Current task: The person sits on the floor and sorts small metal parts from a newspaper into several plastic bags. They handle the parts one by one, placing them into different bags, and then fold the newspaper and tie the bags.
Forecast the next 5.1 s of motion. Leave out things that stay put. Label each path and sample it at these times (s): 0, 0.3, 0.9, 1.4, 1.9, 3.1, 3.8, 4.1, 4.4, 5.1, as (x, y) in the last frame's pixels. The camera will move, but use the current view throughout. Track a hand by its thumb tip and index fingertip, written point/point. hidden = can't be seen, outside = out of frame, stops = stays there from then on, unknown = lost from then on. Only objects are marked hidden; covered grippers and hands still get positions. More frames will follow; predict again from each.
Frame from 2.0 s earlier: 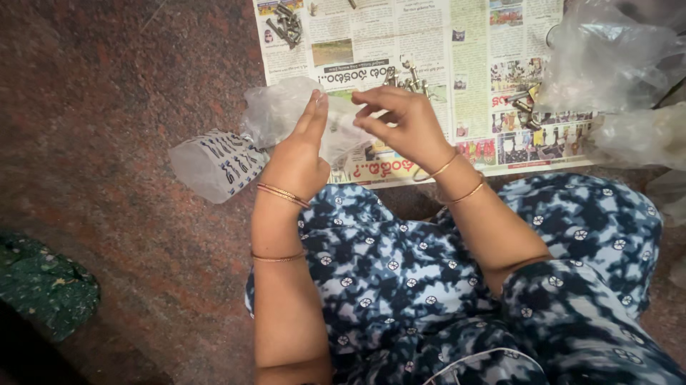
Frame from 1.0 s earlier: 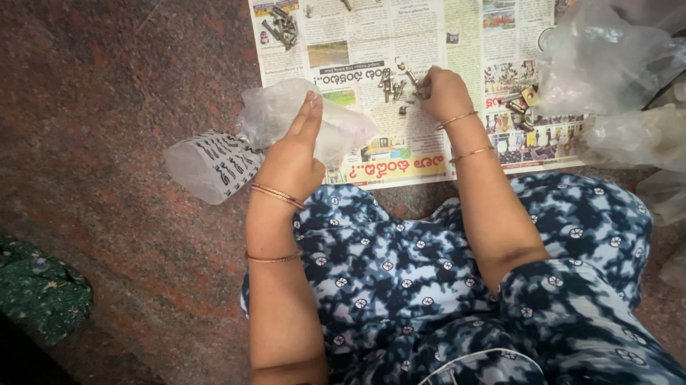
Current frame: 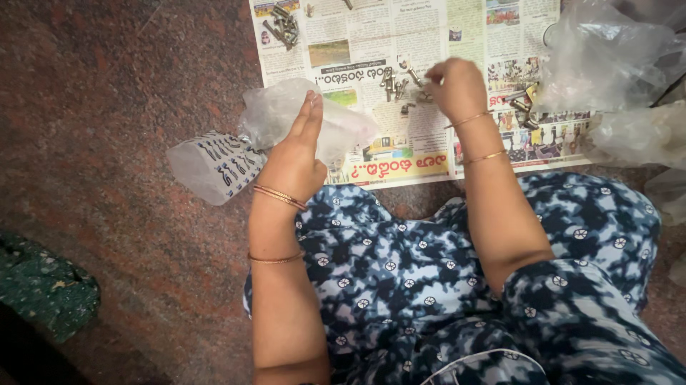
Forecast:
left hand: (309, 160)/(317, 94) (308, 162)/(316, 94) (310, 159)/(317, 89) (310, 160)/(316, 91) (312, 160)/(318, 92) (315, 161)/(323, 101) (323, 161)/(325, 93) (318, 162)/(325, 95) stops
right hand: (426, 85)/(426, 75) (426, 102)/(432, 100) (404, 74)/(398, 66) (420, 77)/(423, 74) (370, 94)/(364, 90) (419, 86)/(416, 79) (343, 131)/(336, 113) (396, 79)/(392, 73) (430, 88)/(426, 66) (417, 96)/(420, 89)

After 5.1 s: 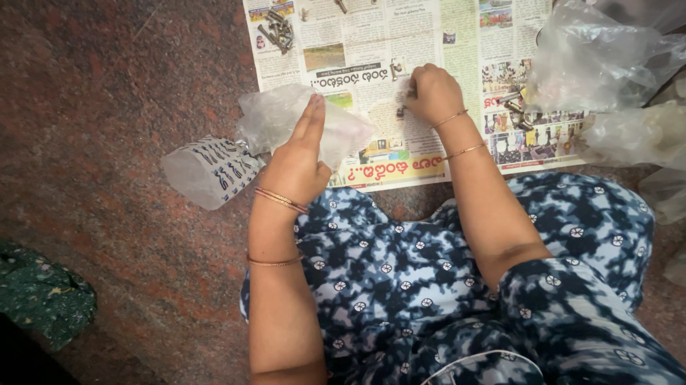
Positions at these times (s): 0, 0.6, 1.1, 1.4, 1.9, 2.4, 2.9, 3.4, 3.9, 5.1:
clear plastic bag: (297, 121) (289, 120) (298, 122) (297, 121) (290, 118) (301, 121) (301, 120) (297, 120) (297, 120) (286, 129)
steel bolt: (393, 73) (393, 73) (393, 73) (414, 79) hidden hidden hidden hidden hidden hidden
left hand: (315, 165)/(319, 95) (318, 163)/(320, 95) (316, 162)/(320, 95) (315, 164)/(319, 96) (319, 163)/(322, 94) (321, 164)/(321, 94) (320, 165)/(321, 95) (318, 165)/(315, 92) (305, 157)/(313, 91) (301, 168)/(296, 97)
right hand: (412, 96)/(416, 88) (349, 134)/(340, 121) (406, 79)/(391, 68) (417, 81)/(416, 77) (343, 137)/(330, 118) (401, 112)/(406, 101) (410, 113)/(412, 110) (366, 98)/(363, 92) (363, 50)/(349, 23) (328, 164)/(316, 139)

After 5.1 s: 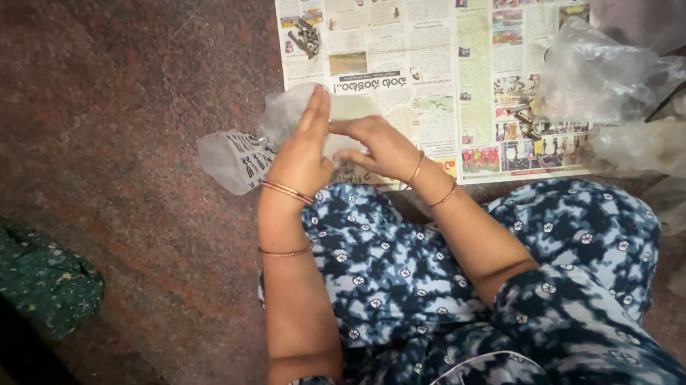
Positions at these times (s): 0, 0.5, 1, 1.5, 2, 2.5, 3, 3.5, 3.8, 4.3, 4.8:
clear plastic bag: (311, 120) (311, 122) (319, 114) (316, 117) (316, 127) (317, 141) (322, 131) (333, 126) (336, 126) (333, 127) (339, 126)
left hand: (320, 159)/(325, 90) (296, 156)/(297, 90) (316, 171)/(322, 122) (335, 164)/(340, 119) (319, 165)/(327, 113) (330, 166)/(339, 111) (340, 170)/(345, 110) (336, 172)/(339, 106) (338, 157)/(335, 108) (331, 168)/(336, 105) (330, 166)/(336, 103)
right hand: (344, 158)/(335, 134) (357, 163)/(354, 157) (323, 71)/(320, 33) (318, 60)/(316, 49) (400, 99)/(403, 90) (444, 137)/(450, 121) (431, 130)/(436, 117) (439, 122)/(445, 116) (430, 118)/(432, 106) (430, 135)/(422, 126) (426, 116)/(418, 106)

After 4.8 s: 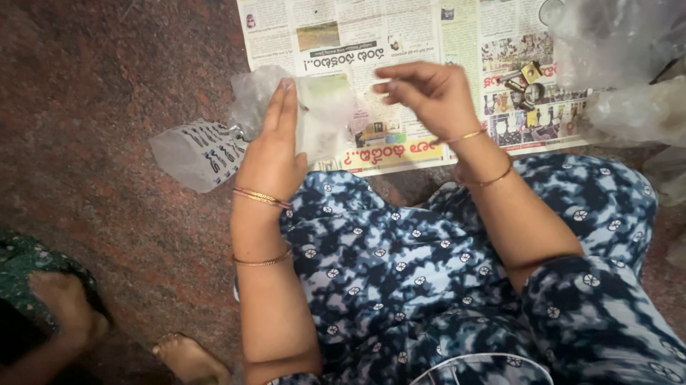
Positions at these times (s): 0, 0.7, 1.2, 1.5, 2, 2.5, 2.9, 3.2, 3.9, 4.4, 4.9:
long steel bolt: hidden (398, 82) (398, 82) (398, 82) (398, 82) (398, 82) (398, 82) (398, 82) (398, 82) (406, 82) (321, 112)
left hand: (292, 154)/(287, 84) (295, 158)/(294, 87) (294, 156)/(295, 88) (294, 153)/(293, 89) (297, 154)/(301, 93) (290, 151)/(298, 87) (295, 156)/(300, 88) (298, 155)/(302, 88) (299, 155)/(301, 85) (298, 159)/(298, 89) (309, 159)/(310, 88)
right hand: (392, 86)/(381, 76) (413, 90)/(422, 76) (423, 92)/(422, 86) (430, 92)/(440, 71) (380, 121)/(378, 106) (420, 82)/(421, 74) (415, 99)/(414, 93) (418, 97)/(420, 93) (426, 64)/(424, 56) (414, 84)/(418, 77) (348, 110)/(342, 88)

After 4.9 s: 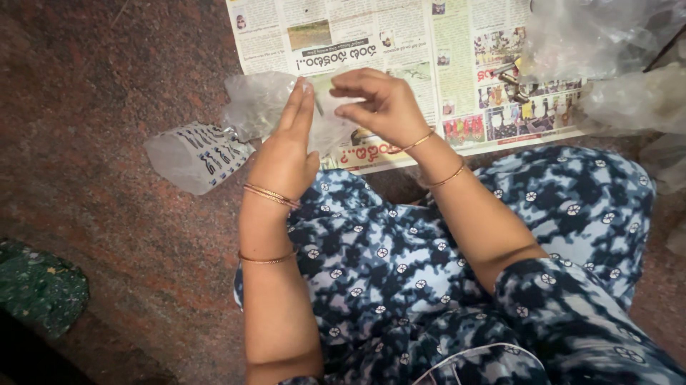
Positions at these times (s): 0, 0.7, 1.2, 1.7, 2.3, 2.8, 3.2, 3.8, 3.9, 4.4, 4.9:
right hand: (345, 104)/(338, 82) (402, 82)/(400, 79) (346, 104)/(338, 83) (410, 112)/(390, 85) (404, 105)/(401, 98) (408, 79)/(404, 73) (354, 91)/(345, 75) (404, 128)/(399, 93) (403, 118)/(399, 100) (405, 98)/(404, 97) (350, 119)/(342, 106)

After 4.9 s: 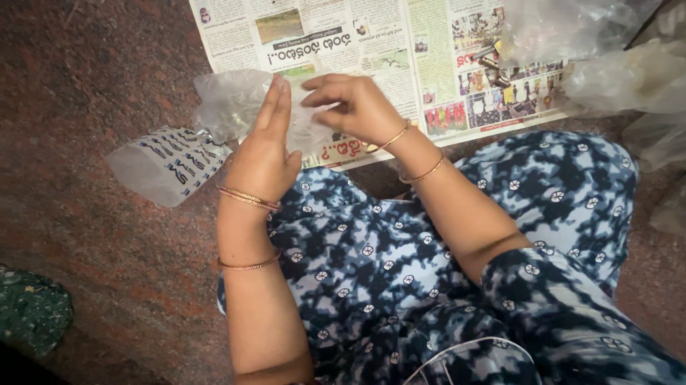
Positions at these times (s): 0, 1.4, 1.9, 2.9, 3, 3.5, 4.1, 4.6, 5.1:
shiny metal bolt: hidden (456, 68) (462, 73) (421, 62) hidden hidden hidden hidden hidden
left hand: (293, 155)/(285, 79) (276, 153)/(268, 78) (283, 152)/(271, 77) (281, 147)/(279, 80) (283, 148)/(281, 82) (282, 147)/(274, 82) stops
right hand: (325, 114)/(315, 101) (323, 100)/(311, 82) (464, 77)/(473, 71) (423, 71)/(416, 60) (477, 49)/(473, 34) (536, 54)/(539, 43) (503, 68)/(507, 53) (487, 46)/(514, 23) (492, 44)/(492, 38)

